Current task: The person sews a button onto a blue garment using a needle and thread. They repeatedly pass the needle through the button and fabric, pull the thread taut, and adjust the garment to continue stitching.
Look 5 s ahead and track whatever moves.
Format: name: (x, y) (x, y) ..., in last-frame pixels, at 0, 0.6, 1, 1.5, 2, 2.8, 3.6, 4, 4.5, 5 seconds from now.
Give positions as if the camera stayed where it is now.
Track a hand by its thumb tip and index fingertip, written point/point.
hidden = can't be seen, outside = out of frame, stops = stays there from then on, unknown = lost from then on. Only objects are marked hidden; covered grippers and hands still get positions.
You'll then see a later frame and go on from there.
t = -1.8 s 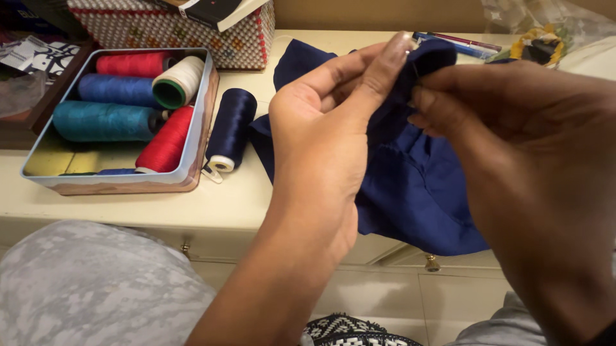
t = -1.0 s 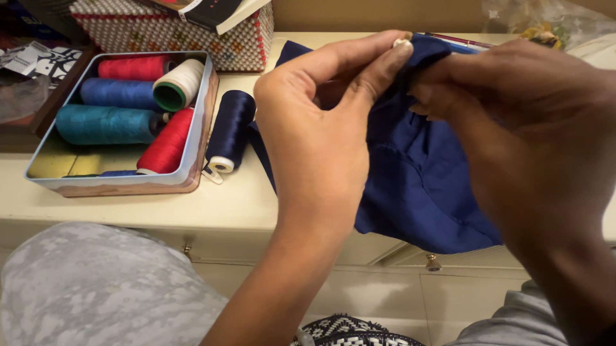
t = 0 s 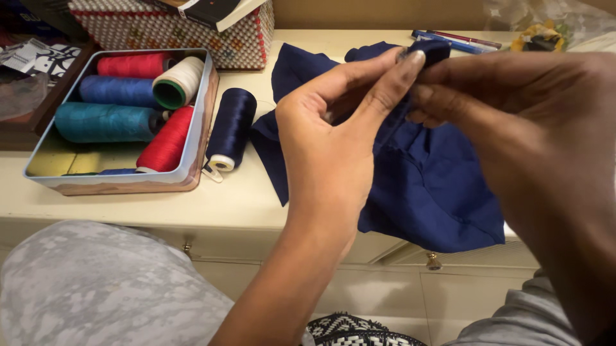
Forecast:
threaded sewing needle: hidden hidden (411, 92) (418, 83) (425, 80) (415, 84) (417, 78) (424, 78) (422, 95) (418, 93)
small shiny button: (403, 55) (392, 58) (394, 55) (396, 51) (399, 47) (398, 51) (399, 49) (400, 55) (401, 62) (402, 69)
left hand: (409, 69)/(407, 56) (405, 63)/(395, 59) (391, 71)/(382, 73) (385, 63)/(380, 62) (393, 53)/(398, 55) (393, 54)/(396, 55) (395, 60)/(393, 52) (405, 56)/(401, 53) (397, 68)/(399, 72) (401, 77)/(405, 80)
right hand: (426, 91)/(425, 72) (427, 87)/(429, 69) (424, 110)/(421, 74) (442, 91)/(423, 31) (437, 89)/(429, 20) (427, 109)/(433, 31) (442, 101)/(447, 27) (464, 88)/(444, 32) (454, 99)/(424, 52) (447, 92)/(443, 57)

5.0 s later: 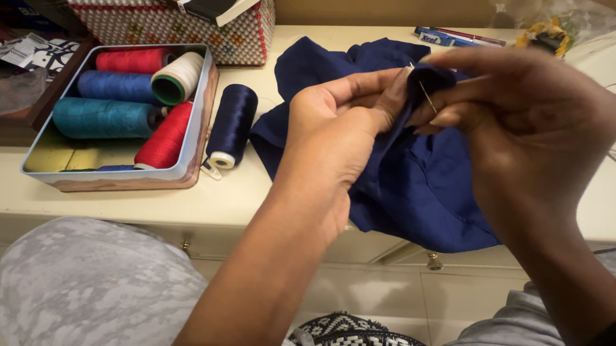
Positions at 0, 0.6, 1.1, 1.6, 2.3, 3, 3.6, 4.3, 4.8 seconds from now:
navy blue garment: (404, 159) (406, 159) (405, 154) (407, 157) (417, 151) (416, 151) (417, 150) (418, 145) (407, 158)
threaded sewing needle: (425, 94) (418, 65) (390, 87) (371, 86) (408, 90) hidden hidden hidden hidden
small shiny button: (409, 69) (420, 74) (390, 88) (396, 95) (406, 105) (363, 104) (326, 88) hidden hidden
left hand: (408, 77)/(411, 80) (415, 82)/(412, 79) (385, 94)/(387, 97) (371, 97)/(374, 95) (404, 119)/(404, 94) (366, 113)/(361, 96) (322, 103)/(317, 84) (325, 75)/(316, 63) (328, 62)/(317, 53)
right hand: (456, 93)/(453, 57) (452, 84)/(475, 46) (417, 64)/(395, 81) (387, 101)/(381, 86) (411, 93)/(413, 94) outside/(473, 2) outside outside (560, 54)/(542, 56)

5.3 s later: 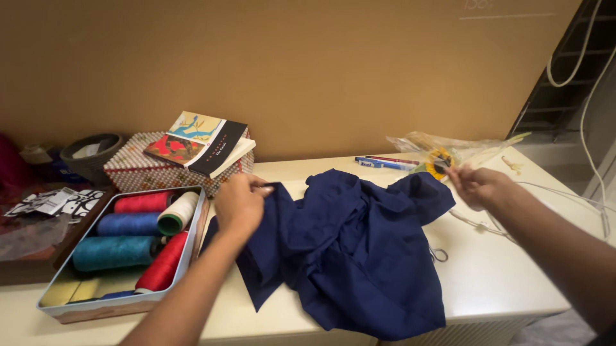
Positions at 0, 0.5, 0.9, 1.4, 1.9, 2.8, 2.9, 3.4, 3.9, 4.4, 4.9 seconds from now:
threaded sewing needle: hidden hidden hidden hidden hidden hidden hidden (300, 170) (305, 172) (303, 172) (314, 161)
small shiny button: hidden hidden hidden hidden hidden (262, 172) (268, 171) (287, 173) (290, 173) (292, 174) hidden
left hand: (270, 189)/(263, 185) (257, 192)/(250, 185) (258, 185)/(254, 181) (237, 187)/(230, 182) (238, 187)/(228, 183) (260, 182)/(264, 166) (264, 182)/(270, 165) (277, 182)/(290, 166) (285, 180)/(296, 167) (290, 178)/(297, 165) (296, 182)/(298, 175)
right hand: (462, 168)/(461, 166) (519, 171)/(513, 167) (556, 168)/(552, 167) (573, 182)/(568, 178) (569, 186)/(574, 181) (484, 87)/(481, 81) (432, 88)/(433, 79) (321, 166)/(307, 167) (331, 154)/(315, 166) (333, 154)/(314, 165) (333, 146)/(320, 150)

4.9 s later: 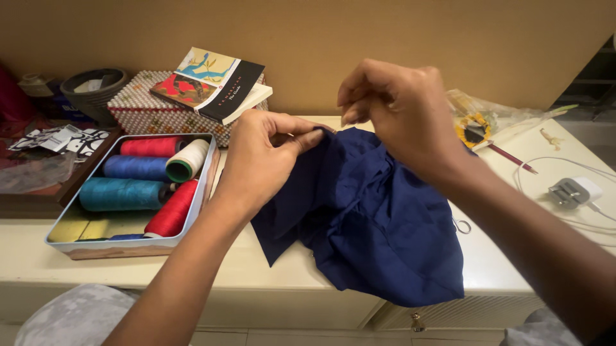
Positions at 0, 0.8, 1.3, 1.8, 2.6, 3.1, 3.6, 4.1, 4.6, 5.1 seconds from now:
navy blue garment: (368, 207) (353, 209) (354, 210) (356, 209) (357, 210) (356, 211) (354, 214) (365, 210) (362, 207) (359, 205)
left hand: (319, 135)/(321, 127) (310, 130)/(303, 128) (314, 129)/(305, 128) (321, 135)/(314, 132) (317, 134)/(311, 135) (310, 134)/(304, 133) (318, 147)/(315, 144) (282, 135)/(273, 133) (244, 128)/(235, 126) (216, 131)/(208, 132)
right hand: (365, 95)/(351, 98) (326, 144)/(328, 115) (334, 146)/(329, 117) (337, 142)/(333, 118) (340, 150)/(341, 118) (329, 156)/(338, 136) (329, 150)/(332, 144) (389, 124)/(393, 130) (510, 135)/(516, 128) (520, 159)/(531, 151)

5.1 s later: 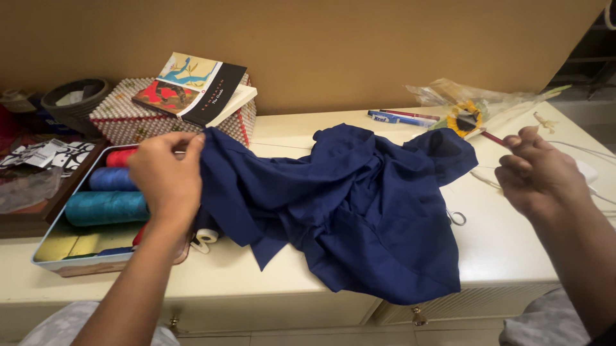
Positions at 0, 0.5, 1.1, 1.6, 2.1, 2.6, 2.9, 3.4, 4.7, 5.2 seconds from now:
left hand: (200, 138)/(192, 139) (159, 143)/(154, 148) (172, 121)/(168, 128) (174, 124)/(168, 127) (191, 122)/(185, 127) (182, 116)/(174, 122) (192, 118)/(184, 120) (191, 123)/(184, 126) (283, 116)/(286, 117) (303, 125)/(308, 124)
right hand: (513, 147)/(525, 138) (520, 150)/(529, 151) (547, 158)/(544, 157) (598, 140)/(594, 144) (590, 140)/(585, 148) (586, 143)/(601, 148) (568, 190)/(568, 170) (583, 162)/(600, 165) (384, 133)/(383, 128) (322, 155)/(323, 128)

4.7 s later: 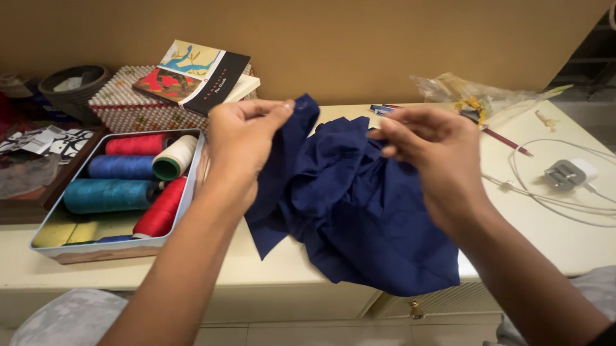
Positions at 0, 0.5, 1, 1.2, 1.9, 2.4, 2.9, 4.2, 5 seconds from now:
navy blue garment: (356, 200) (356, 202) (356, 206) (358, 206) (357, 204) (355, 205) (354, 205) (370, 208) (357, 202)
threaded sewing needle: hidden (323, 135) (331, 131) (335, 133) (340, 134) (341, 138) (341, 136) (341, 175) hidden
left hand: (290, 106)/(292, 108) (311, 116)/(314, 116) (318, 122)/(325, 115) (323, 126)/(327, 111) (322, 129)/(330, 118) (329, 133)/(330, 129) (327, 131)/(331, 133) (303, 140)/(301, 141) (279, 112)/(278, 112)
right hand: (391, 126)/(389, 122) (329, 146)/(330, 120) (337, 141)/(347, 122) (343, 139)/(353, 122) (365, 127)/(353, 129) (362, 123)/(356, 126) (370, 125)/(357, 128) (354, 170)/(337, 142) (364, 162)/(342, 106)

